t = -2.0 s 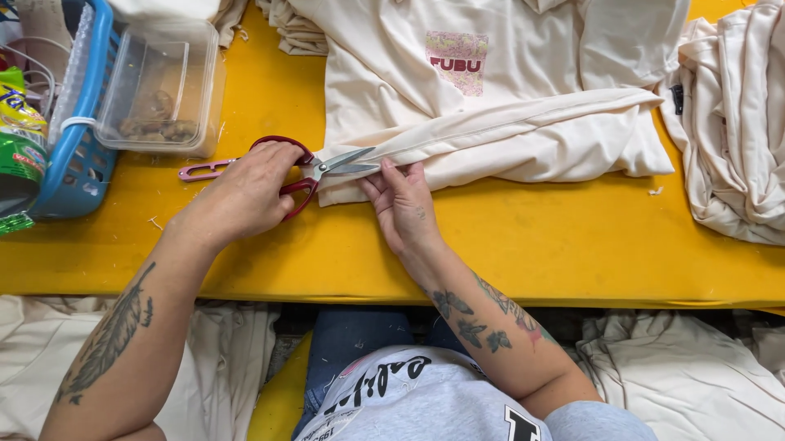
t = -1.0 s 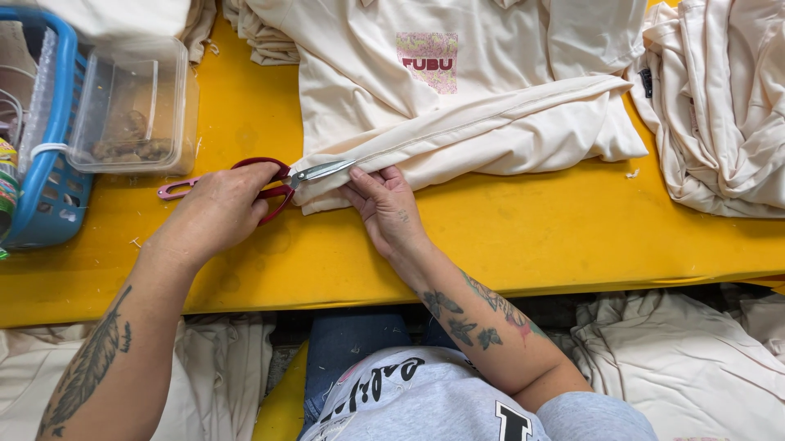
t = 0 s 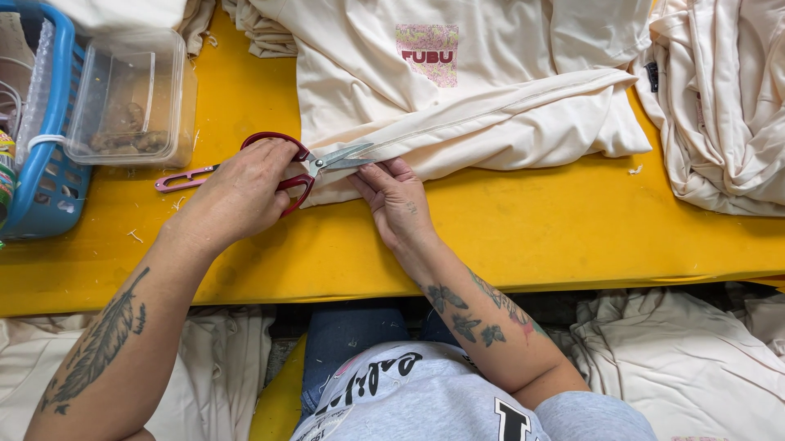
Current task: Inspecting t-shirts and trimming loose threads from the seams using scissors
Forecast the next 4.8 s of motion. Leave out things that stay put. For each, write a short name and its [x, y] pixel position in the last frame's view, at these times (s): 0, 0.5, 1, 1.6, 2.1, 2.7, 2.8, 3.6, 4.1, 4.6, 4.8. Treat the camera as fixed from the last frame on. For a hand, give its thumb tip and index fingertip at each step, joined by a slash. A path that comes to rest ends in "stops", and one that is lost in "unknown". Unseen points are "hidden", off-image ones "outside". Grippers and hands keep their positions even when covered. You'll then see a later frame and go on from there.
red-handled scissors: [312, 165] [311, 166] [307, 169] [328, 158] [326, 160] [340, 151] [343, 150] [340, 136] [355, 156] [253, 149] [174, 131]
left hand: [278, 191]/[295, 150] [276, 191]/[293, 161] [273, 197]/[289, 172] [297, 188]/[312, 148] [292, 189]/[304, 159] [307, 180]/[324, 143] [311, 180]/[327, 144] [318, 164]/[328, 128] [343, 178]/[344, 154] [246, 178]/[242, 146] [191, 149]/[189, 138]
right hand: [359, 164]/[368, 149] [358, 165]/[366, 151] [382, 150]/[388, 141] [374, 156]/[383, 146] [390, 147]/[392, 142] [392, 147]/[402, 137] [391, 148]/[400, 138] [389, 150]/[397, 139] [418, 133]/[418, 135] [544, 98]/[537, 88] [622, 108]/[606, 102]

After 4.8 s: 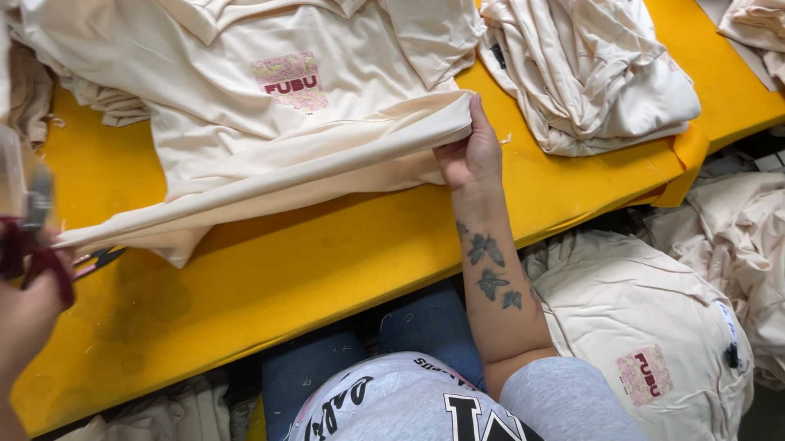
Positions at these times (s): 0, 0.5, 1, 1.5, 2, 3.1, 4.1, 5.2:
red-handled scissors: [34, 233] [103, 213] [242, 196] [263, 192] [262, 206] [278, 196] [270, 190] [344, 192]
left hand: [62, 246]/[56, 235] [106, 243]/[83, 218] [234, 232]/[222, 194] [254, 222]/[247, 186] [241, 233]/[247, 197] [250, 223]/[260, 196] [246, 227]/[254, 184] [334, 217]/[331, 191]
right hand: [476, 94]/[463, 92] [468, 128]/[444, 120] [399, 163]/[396, 156] [345, 182]/[346, 171] [320, 192]/[325, 180] [324, 192]/[331, 178] [381, 161]/[380, 160] [417, 164]/[416, 156]

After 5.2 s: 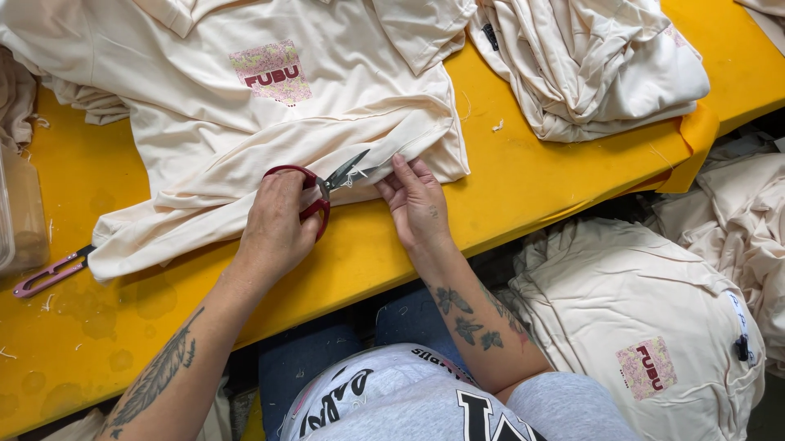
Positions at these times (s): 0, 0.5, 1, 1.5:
red-handled scissors: [323, 187] [351, 220] [189, 246] [193, 246]
left hand: [313, 213]/[309, 187] [338, 228]/[337, 212] [198, 264]/[180, 243] [188, 268]/[182, 245]
right hand: [395, 156]/[395, 148] [455, 132]/[488, 111] [419, 79]/[410, 93] [331, 173]/[329, 167]

